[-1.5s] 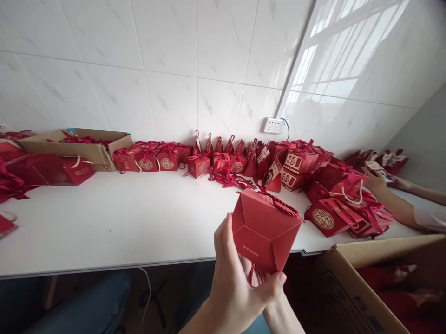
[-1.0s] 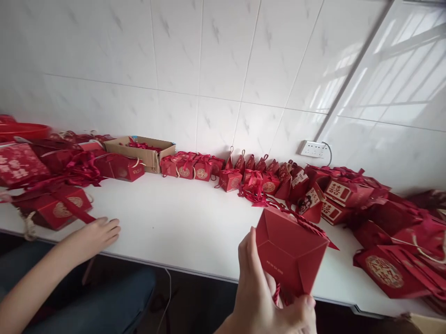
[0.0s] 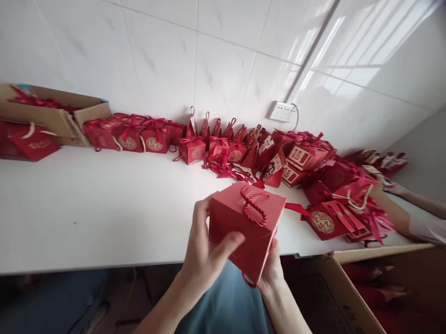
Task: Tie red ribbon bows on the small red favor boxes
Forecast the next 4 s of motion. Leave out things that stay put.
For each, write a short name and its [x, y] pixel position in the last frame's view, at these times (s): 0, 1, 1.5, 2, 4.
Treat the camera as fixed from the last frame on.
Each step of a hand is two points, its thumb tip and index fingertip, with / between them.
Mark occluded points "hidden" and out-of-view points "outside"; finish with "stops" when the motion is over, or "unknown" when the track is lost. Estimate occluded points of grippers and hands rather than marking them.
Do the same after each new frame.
red favor box with twisted cord handles: [245, 227] [270, 236] [255, 231] [317, 233] outside
left hand: [235, 227]/[220, 201] [275, 262]/[286, 266] [259, 258]/[266, 261] [248, 230]/[249, 216] unknown
right hand: [273, 237]/[246, 227] [266, 254]/[292, 221] [253, 252]/[278, 215] [349, 246]/[321, 230] outside

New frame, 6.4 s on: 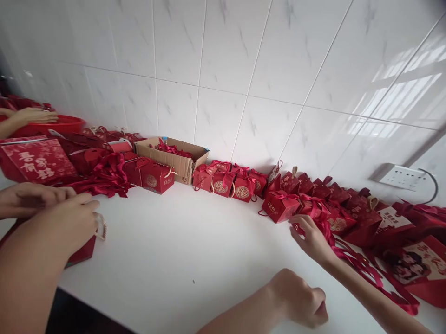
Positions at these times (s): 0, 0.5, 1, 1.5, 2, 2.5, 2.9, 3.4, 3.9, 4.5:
small red favor box with gold emblem: [244, 188] [244, 188] [244, 187] [247, 208] [269, 227] [297, 253] [362, 295] [356, 313] outside outside
red satin ribbon: [246, 174] [246, 174] [244, 176] [249, 198] [272, 216] [303, 240] [384, 285] [357, 287] [376, 330] [381, 330]
left hand: [322, 314]/[312, 305] [159, 221]/[174, 233] [101, 223]/[86, 221] [97, 218]/[106, 228] [99, 215]/[108, 222] [289, 269]/[285, 263] [296, 261]/[294, 267] [318, 269]/[310, 266] outside/[323, 296] [348, 325]/[320, 282]
right hand: [291, 226]/[289, 223] [239, 190]/[244, 182] [236, 186]/[246, 185] [247, 211]/[253, 208] unknown

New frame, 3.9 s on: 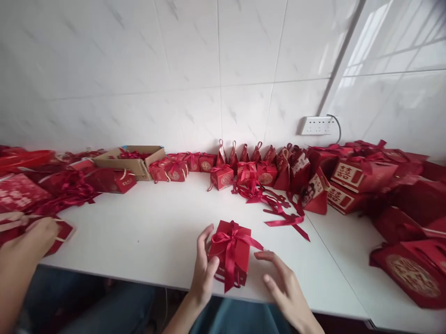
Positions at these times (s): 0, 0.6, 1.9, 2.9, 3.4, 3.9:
red satin ribbon: [232, 238] [233, 237] [228, 242] [186, 251] [207, 251] [230, 250]
left hand: [215, 255]/[212, 230] [216, 240]/[213, 223] [165, 231]/[158, 246] [189, 245]/[190, 250] unknown
right hand: [266, 270]/[258, 259] [259, 252]/[263, 273] [327, 247]/[340, 270] unknown

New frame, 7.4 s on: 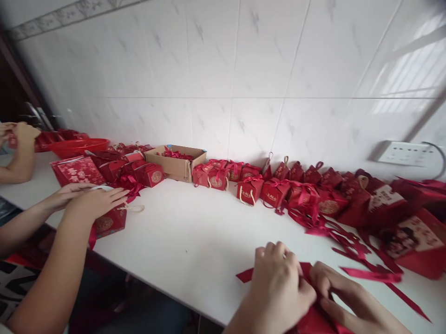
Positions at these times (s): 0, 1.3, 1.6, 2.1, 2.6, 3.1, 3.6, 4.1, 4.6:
small red favor box with gold emblem: [312, 306] [315, 309] [312, 302] [312, 302] [317, 301] [322, 310] stops
red satin ribbon: [305, 276] [299, 272] [297, 263] [296, 268] [302, 267] [301, 263] [302, 263] [310, 257] [309, 234]
left hand: [299, 281]/[298, 278] [273, 250]/[268, 244] [279, 263]/[275, 256] [258, 237]/[257, 233] [267, 219]/[262, 224] [276, 211]/[267, 212] [267, 198]/[266, 199] [296, 192]/[294, 193] [316, 194]/[319, 199]
right hand: [320, 289]/[328, 304] [317, 284]/[328, 294] [323, 274]/[331, 288] [320, 284]/[335, 290] [325, 261]/[327, 266] [340, 254]/[324, 257] [349, 257]/[353, 279] [379, 248]/[366, 262] [367, 224]/[367, 242]

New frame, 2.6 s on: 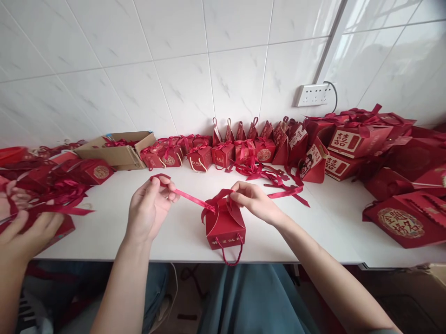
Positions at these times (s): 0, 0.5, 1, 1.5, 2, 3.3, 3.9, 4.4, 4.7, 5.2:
red satin ribbon: [208, 205] [207, 203] [206, 202] [201, 195] [200, 179] [222, 148] [219, 158] [211, 167] [212, 166] [216, 172]
left hand: [161, 178]/[168, 184] [165, 168]/[172, 173] [160, 160]/[169, 162] [176, 148]/[185, 150] [191, 145]/[202, 149] [224, 158]/[229, 162] [219, 148]/[224, 168] [208, 147]/[219, 151] [210, 152]/[221, 158] [215, 161]/[225, 168]
right hand: [229, 195]/[233, 198] [235, 187]/[235, 194] [243, 187]/[249, 200] [244, 173]/[246, 186] [238, 159]/[242, 172] [219, 148]/[231, 153] [213, 151]/[222, 144] [223, 185]/[213, 185] [222, 180]/[220, 179] [235, 171]/[227, 170]

